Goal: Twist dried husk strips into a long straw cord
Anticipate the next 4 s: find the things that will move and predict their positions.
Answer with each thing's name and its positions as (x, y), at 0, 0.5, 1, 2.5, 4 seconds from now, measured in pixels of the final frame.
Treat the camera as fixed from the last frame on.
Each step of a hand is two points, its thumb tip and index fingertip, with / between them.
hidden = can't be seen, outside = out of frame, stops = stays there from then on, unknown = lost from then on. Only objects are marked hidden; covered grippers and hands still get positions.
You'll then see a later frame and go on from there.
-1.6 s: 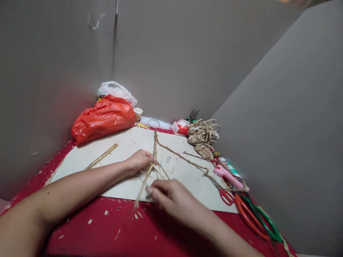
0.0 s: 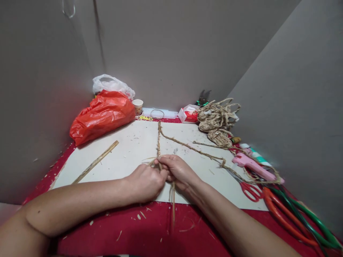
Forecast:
flat dried husk strip: (95, 163) (89, 165) (135, 197) hidden (78, 161)
left hand: (160, 181)/(164, 180) (116, 145)/(111, 143) (152, 158)/(146, 155) unknown
right hand: (157, 158)/(157, 164) (158, 157)/(160, 161) (158, 156)/(156, 160) (160, 160)/(164, 166) (158, 158)/(161, 165)

